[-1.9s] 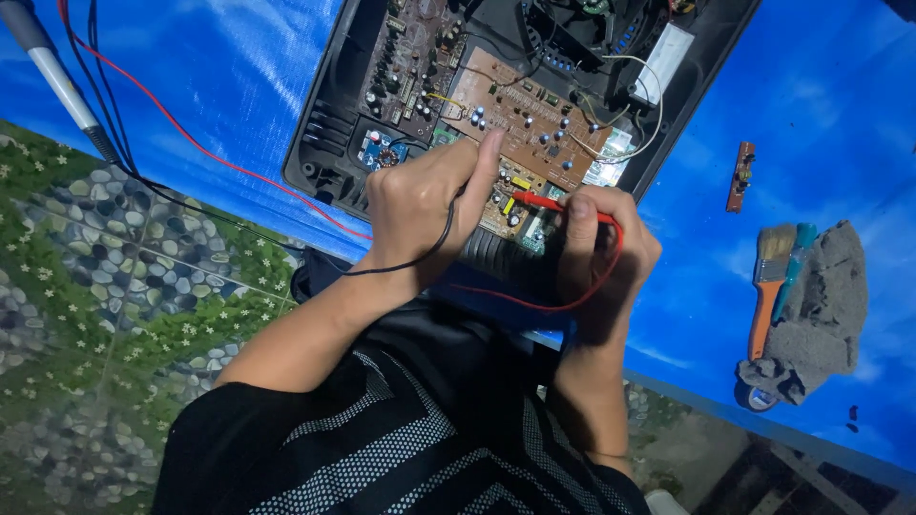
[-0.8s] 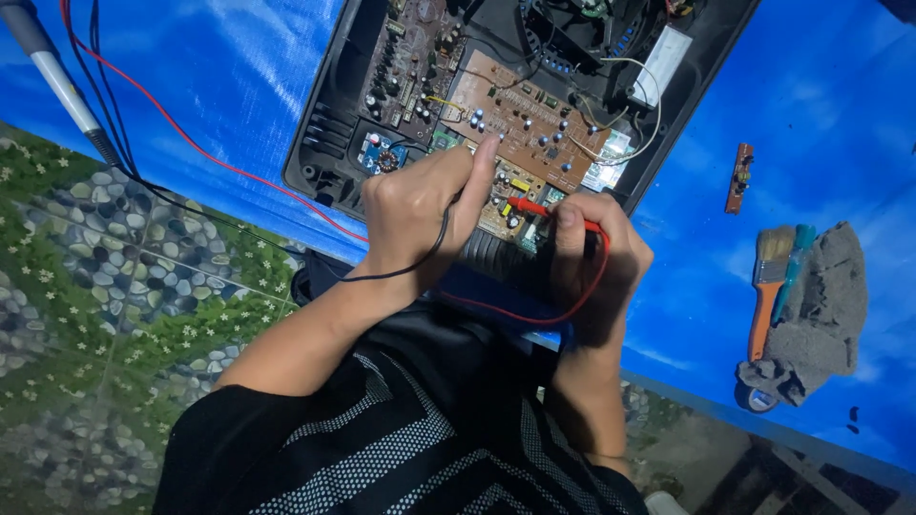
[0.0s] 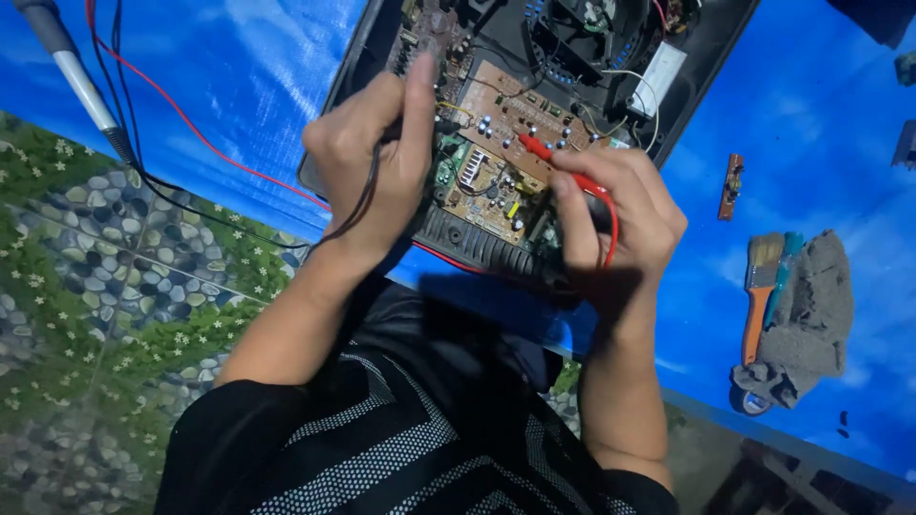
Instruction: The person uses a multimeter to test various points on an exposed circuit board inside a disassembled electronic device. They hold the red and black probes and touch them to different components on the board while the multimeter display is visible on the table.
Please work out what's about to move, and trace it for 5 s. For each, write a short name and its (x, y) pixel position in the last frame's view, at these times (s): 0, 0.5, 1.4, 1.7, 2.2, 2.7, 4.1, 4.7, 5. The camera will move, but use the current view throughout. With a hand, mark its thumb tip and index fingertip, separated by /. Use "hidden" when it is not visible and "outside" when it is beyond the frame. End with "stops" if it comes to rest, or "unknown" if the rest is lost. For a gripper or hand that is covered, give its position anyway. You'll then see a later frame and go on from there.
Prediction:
red multimeter probe: (552, 157) (526, 118) (522, 116) (520, 112) (523, 112) (523, 108) (544, 113) (537, 116) (537, 115)
black multimeter probe: (394, 132) (411, 140) (424, 134) (422, 134) (419, 136) (426, 135) (454, 146) (462, 144) (463, 144)
left hand: (429, 69)/(407, 147) (440, 89)/(413, 155) (462, 95)/(423, 145) (460, 92)/(423, 144) (456, 93)/(424, 148) (462, 99)/(426, 148) (489, 101)/(466, 153) (497, 98)/(471, 150) (498, 99)/(471, 151)
right hand: (559, 169)/(558, 158) (539, 115)/(530, 112) (532, 109)/(525, 103) (531, 105)/(522, 102) (535, 104)/(526, 105) (538, 95)/(526, 100) (559, 93)/(546, 100) stops

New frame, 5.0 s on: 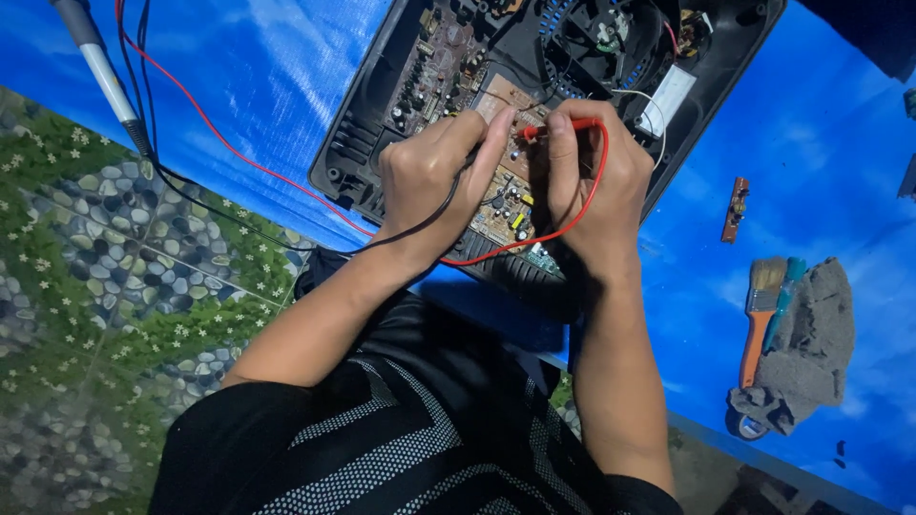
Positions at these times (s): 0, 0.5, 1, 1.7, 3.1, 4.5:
red multimeter probe: (545, 130) (546, 130) (546, 129) (548, 132) (552, 131) (566, 133)
left hand: (507, 113)/(479, 161) (509, 115)/(481, 163) (515, 122)/(476, 166) (519, 120)/(476, 164) (523, 119)/(482, 161) (531, 127)/(486, 172)
right hand: (563, 111)/(549, 117) (560, 112)/(548, 113) (562, 115)/(555, 122) (564, 116)/(558, 120) (567, 115)/(560, 121) (582, 114)/(575, 123)

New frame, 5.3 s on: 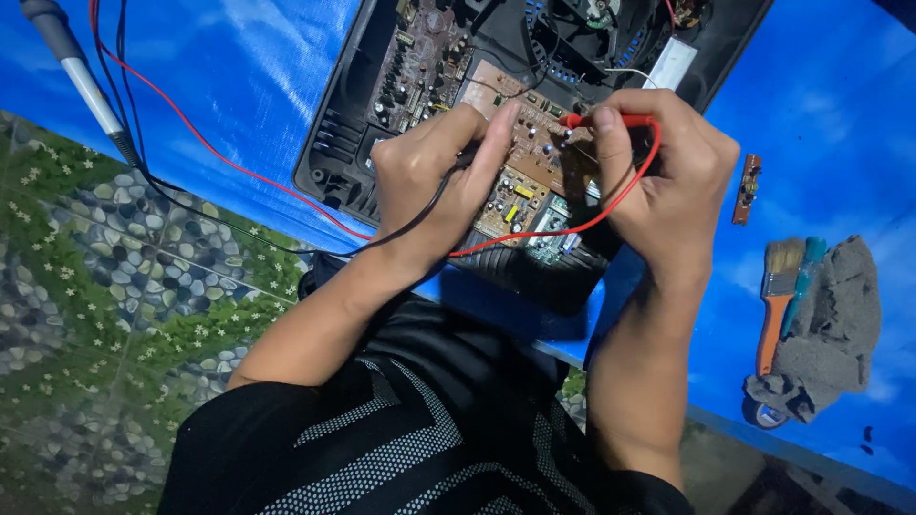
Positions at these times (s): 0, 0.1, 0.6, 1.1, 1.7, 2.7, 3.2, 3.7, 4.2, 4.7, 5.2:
red multimeter probe: (590, 122) (596, 125) (585, 129) (581, 132) (571, 135) (573, 135) (575, 139) (576, 147) (583, 148) stops
black multimeter probe: (467, 156) (468, 154) (497, 162) (500, 161) (499, 160) (507, 162) (505, 163) (504, 163) (504, 167) stops
left hand: (515, 116)/(480, 161) (517, 114)/(484, 161) (545, 133)/(508, 168) (546, 127)/(501, 168) (545, 128)/(503, 168) (555, 130)/(514, 165) (554, 134)/(511, 167) (552, 130)/(518, 163) (551, 135)/(517, 165) (556, 136)/(515, 171) (558, 134)/(519, 167)
right hand: (605, 108)/(600, 114) (610, 112)/(605, 119) (596, 113)/(594, 123) (591, 118)/(592, 124) (583, 119)/(583, 128) (585, 119)/(585, 130) (588, 125)/(586, 132) (563, 141)/(556, 142) (570, 142)/(559, 141) (587, 132)/(584, 136) (590, 130)/(588, 134)

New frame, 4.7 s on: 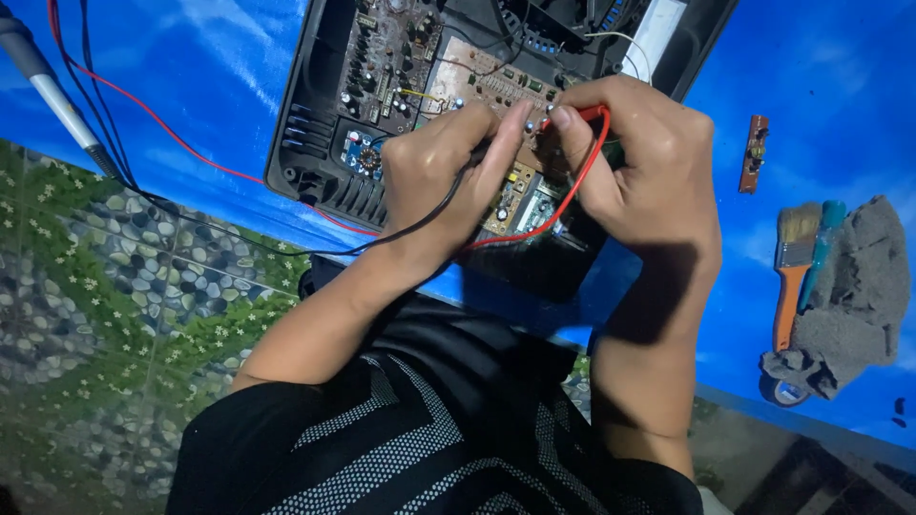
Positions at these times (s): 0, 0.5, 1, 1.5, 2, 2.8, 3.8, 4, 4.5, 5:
red multimeter probe: (558, 120) (560, 119) (567, 128) (601, 153) (603, 155) (597, 152) (609, 149) (600, 147) (595, 144) (593, 144)
black multimeter probe: (478, 153) (482, 151) (453, 163) (453, 161) (492, 160) (481, 154) (504, 152) (512, 149) stops
left hand: (526, 113)/(487, 155) (529, 111)/(492, 150) (508, 118)/(471, 170) (503, 122)/(478, 171) (545, 124)/(504, 170) (532, 113)/(492, 159) (559, 115)/(521, 155) (564, 117)/(515, 162) (566, 110)/(514, 157) (569, 112)/(518, 158)
right hand: (561, 107)/(560, 112) (565, 104)/(565, 109) (563, 120)/(557, 123) (619, 148)/(608, 149) (621, 151)/(610, 151) (615, 148)/(606, 148) (624, 145)/(616, 142) (615, 143)/(605, 143) (608, 143)/(601, 140) (604, 144)/(598, 139)

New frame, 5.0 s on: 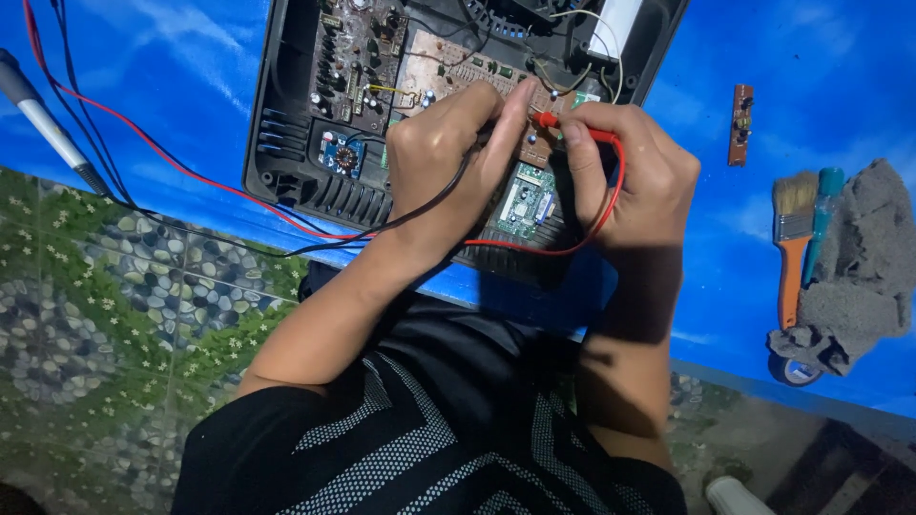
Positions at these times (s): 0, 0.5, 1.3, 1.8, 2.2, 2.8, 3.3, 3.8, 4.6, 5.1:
red multimeter probe: (563, 124) (584, 130) (578, 133) (608, 124) (605, 127) (569, 111) (571, 111) (568, 112) (563, 111) (562, 107)
black multimeter probe: (485, 134) (488, 138) (491, 138) (499, 129) (487, 125) (490, 120) (490, 118) (490, 116) (480, 113) (471, 109)
left hand: (532, 93)/(486, 145) (535, 96)/(491, 148) (540, 98)/(497, 147) (549, 84)/(497, 140) (540, 81)/(485, 139) (537, 71)/(489, 131) (537, 72)/(492, 127) (537, 73)/(494, 125) (528, 72)/(486, 123) (518, 63)/(473, 123)
right hand: (572, 124)/(568, 119) (600, 125)/(592, 127) (589, 128)/(581, 129) (627, 116)/(614, 116) (625, 118)/(614, 123) (582, 112)/(570, 104) stops

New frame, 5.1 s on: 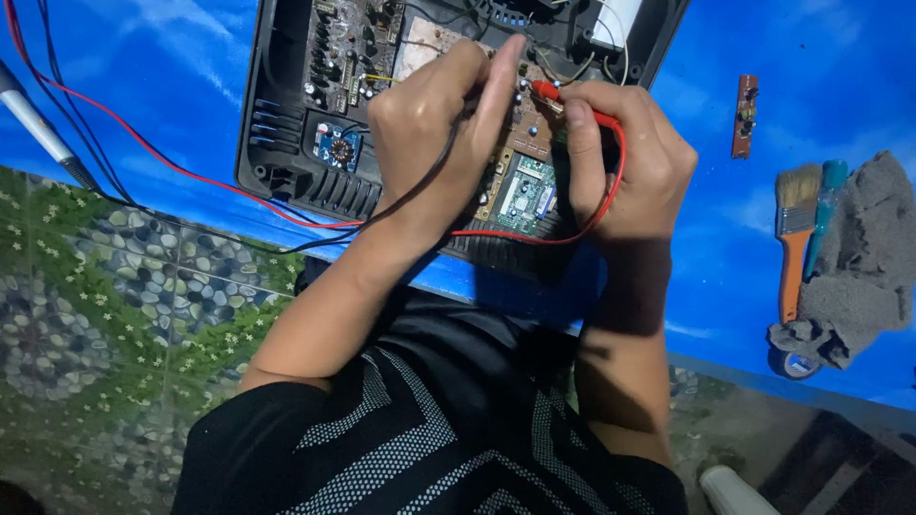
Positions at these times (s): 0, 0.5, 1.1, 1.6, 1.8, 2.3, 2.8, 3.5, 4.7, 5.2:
red multimeter probe: (564, 99) (559, 90) (556, 85) (554, 79) (552, 79) (550, 78) (546, 79) stops
black multimeter probe: (471, 100) (466, 97) (466, 90) (464, 88) (458, 87) (461, 83) (452, 88) (456, 89) (444, 90) (447, 92)
left hand: (520, 52)/(472, 115) (510, 54)/(469, 104) (506, 46)/(465, 95) (496, 43)/(470, 90) (493, 42)/(462, 93) (491, 44)/(468, 86) (478, 41)/(461, 103) (488, 44)/(459, 92) (484, 40)/(454, 91) (485, 42)/(451, 102)
right hand: (579, 103)/(569, 94) (574, 89)/(565, 83) (573, 74)/(559, 78) (572, 62)/(563, 73) (572, 56)/(562, 68) (572, 56)/(562, 68) (570, 53)/(546, 68) (560, 61)/(549, 73) stops

